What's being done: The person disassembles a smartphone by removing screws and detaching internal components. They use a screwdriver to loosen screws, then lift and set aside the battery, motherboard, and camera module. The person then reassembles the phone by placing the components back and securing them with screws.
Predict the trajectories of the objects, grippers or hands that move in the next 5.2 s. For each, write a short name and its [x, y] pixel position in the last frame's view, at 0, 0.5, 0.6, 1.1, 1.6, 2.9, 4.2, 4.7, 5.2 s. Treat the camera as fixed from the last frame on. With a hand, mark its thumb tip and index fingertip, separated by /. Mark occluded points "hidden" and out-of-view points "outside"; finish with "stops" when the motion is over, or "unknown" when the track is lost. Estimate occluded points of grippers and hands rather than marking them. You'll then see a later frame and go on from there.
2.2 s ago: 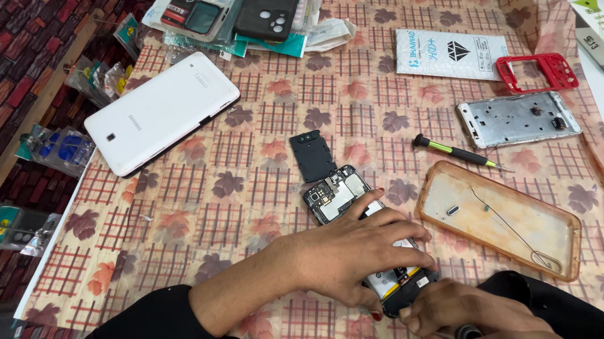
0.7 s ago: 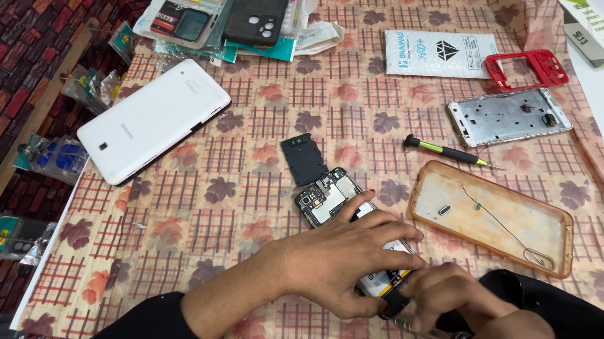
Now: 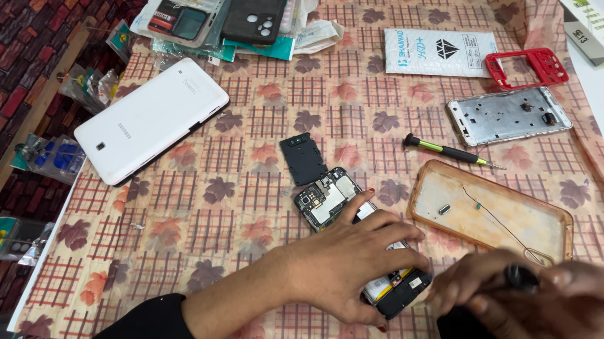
metal screwdriver with black cap: [491, 284] [451, 262] [456, 264] [456, 297] [449, 316] [447, 321] [438, 281] [428, 284] [417, 309]
narrow black speaker module: [405, 294] [405, 294] [405, 294] [405, 294] [405, 294] [405, 294] [405, 294] [405, 294] [385, 305]
right hand: [478, 294]/[485, 277] [445, 275]/[431, 229] [451, 268]/[434, 233] [458, 305]/[499, 277] [480, 311]/[437, 311] [482, 315]/[446, 311] [450, 314]/[426, 297] [444, 325]/[423, 298] [431, 324]/[421, 300]

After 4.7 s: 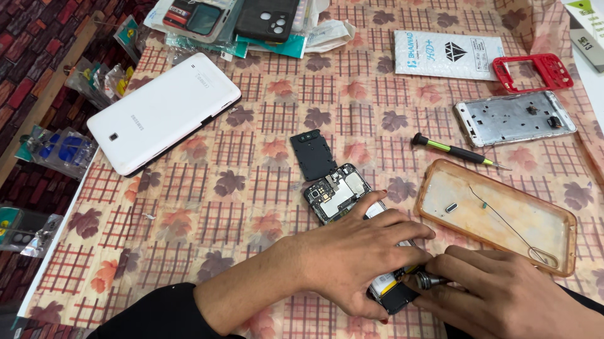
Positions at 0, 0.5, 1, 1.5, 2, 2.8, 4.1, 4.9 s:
metal screwdriver with black cap: [434, 281] [423, 305] [416, 297] [406, 322] [421, 307] [435, 307] [521, 213] [504, 208]
narrow black speaker module: [398, 297] [395, 298] [390, 301] [403, 292] [398, 302] [414, 291] [486, 227] [462, 222]
left hand: [375, 321]/[426, 260] [372, 324]/[424, 266] [366, 324]/[426, 267] [364, 322]/[421, 274] [375, 331]/[426, 269] [377, 312]/[428, 268] [381, 312]/[429, 259] [380, 314]/[427, 260]
right hand: [450, 321]/[429, 294] [436, 320]/[427, 296] [443, 324]/[424, 300] [432, 324]/[407, 294] [440, 328]/[429, 301] [457, 336]/[448, 316] [485, 243]/[482, 216] [470, 232]/[472, 208]

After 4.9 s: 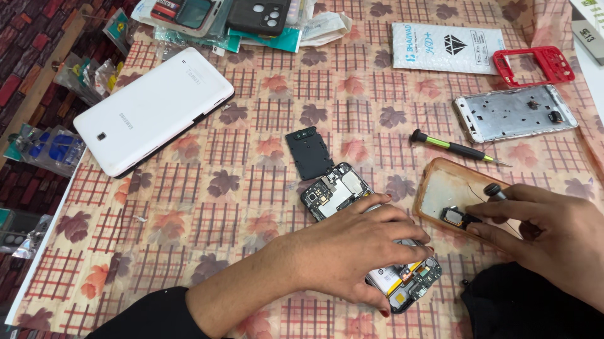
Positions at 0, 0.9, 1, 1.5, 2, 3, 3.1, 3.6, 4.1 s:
metal screwdriver with black cap: [505, 205] [517, 227] [505, 231] [483, 244] [533, 210] [476, 232] [453, 252] [438, 253] [454, 242]
narrow black speaker module: [462, 219] [472, 233] [470, 235] [455, 248] [470, 213] [371, 201] [303, 183] [276, 192] [276, 192]
left hand: [379, 314]/[427, 259] [415, 251]/[438, 214] [415, 250]/[439, 214] [431, 255]/[430, 241] [420, 225]/[421, 211] [364, 179]/[376, 172] [319, 147]/[330, 138] [309, 147]/[308, 142] [391, 289]/[405, 253]
right hand: [470, 230]/[472, 205] [486, 222]/[474, 210] [481, 226]/[471, 213] [481, 244]/[457, 237] [491, 234]/[483, 213] [451, 284]/[442, 251] [445, 311]/[428, 278] [436, 291]/[420, 275] [439, 270]/[424, 254]

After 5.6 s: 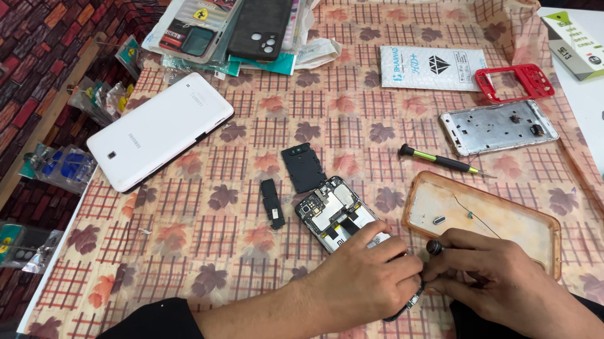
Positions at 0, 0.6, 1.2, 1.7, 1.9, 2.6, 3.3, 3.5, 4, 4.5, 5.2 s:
metal screwdriver with black cap: [439, 251] [437, 254] [436, 254] [438, 256] [442, 247] [476, 255] [472, 256] [471, 253] [438, 321] [438, 323] [442, 324]
left hand: [404, 285]/[400, 281] [400, 285]/[407, 281] [407, 287]/[407, 279] [399, 286]/[402, 278] [412, 310]/[410, 274] [392, 306]/[412, 277] [395, 302]/[427, 276] [387, 315]/[396, 285] [399, 290]/[408, 276] [398, 289]/[412, 273] [398, 292]/[426, 274]
right hand: [438, 294]/[435, 280] [439, 295]/[431, 284] [433, 295]/[427, 285] [442, 297]/[434, 285] [458, 280]/[442, 271] [494, 256]/[489, 239] [484, 255]/[479, 234] [484, 256]/[480, 234] outside/[464, 320] [473, 337]/[458, 321] [476, 335]/[460, 320]

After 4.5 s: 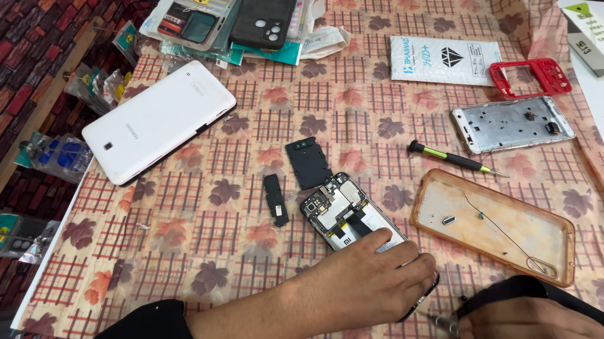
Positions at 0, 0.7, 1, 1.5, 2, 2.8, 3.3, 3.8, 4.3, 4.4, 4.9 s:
metal screwdriver with black cap: [445, 325] [449, 326] [470, 326] [504, 278] [440, 257] [429, 251] stops
small charging circuit board: hidden [424, 302] hidden hidden hidden hidden hidden hidden hidden [256, 192] [256, 192]
phone motherboard with silver shields: [332, 201] [332, 201] [332, 201] [332, 201] [332, 201] [333, 205] [334, 205] [333, 205] [334, 207] [337, 207] [338, 213]
left hand: [406, 291]/[420, 274] [405, 294]/[435, 275] [424, 294]/[431, 286] [274, 169]/[270, 162] [305, 195]/[304, 198] [317, 198]/[321, 180] [317, 207]/[309, 196] [306, 216]/[295, 202] [322, 233]/[335, 179] [323, 239]/[337, 171] [322, 216]/[349, 162]
right hand: outside/[466, 323] [485, 338]/[469, 323] [489, 324]/[474, 312] [499, 282]/[485, 275] [426, 283]/[410, 260] [415, 291]/[403, 258] stops

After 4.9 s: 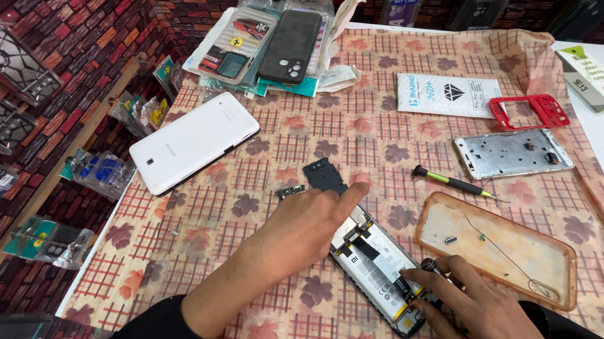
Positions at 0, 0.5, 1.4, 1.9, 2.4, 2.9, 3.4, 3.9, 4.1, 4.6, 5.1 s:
metal screwdriver with black cap: [435, 270] [433, 271] [432, 273] [429, 271] [432, 269] [433, 268] [433, 269] [432, 268] [434, 273] [444, 291] [452, 278]
phone motherboard with silver shields: [349, 224] [349, 225] [352, 224] [344, 223] [344, 224] [348, 223] [323, 201] [335, 198] [289, 203] stops
black flex ribbon cable: [383, 266] [383, 266] [383, 266] [383, 266] [383, 266] [383, 266] [383, 266] [384, 267] [404, 268] hidden hidden
left hand: [335, 227]/[360, 179] [343, 243]/[354, 190] [333, 242]/[348, 195] [332, 204]/[329, 205] [325, 212]/[336, 194] [334, 204]/[348, 181] [325, 191]/[316, 171] [327, 204]/[340, 180] [351, 270]/[350, 238] [364, 257]/[367, 223] [350, 229]/[353, 226]
right hand: [420, 307]/[408, 275] [419, 309]/[410, 277] [418, 312]/[408, 280] [416, 307]/[406, 277] [419, 305]/[408, 276] [418, 304]/[409, 274] [420, 305]/[409, 275] [418, 310]/[414, 278] [422, 314]/[427, 291] [435, 320]/[481, 326] [443, 312]/[455, 307]

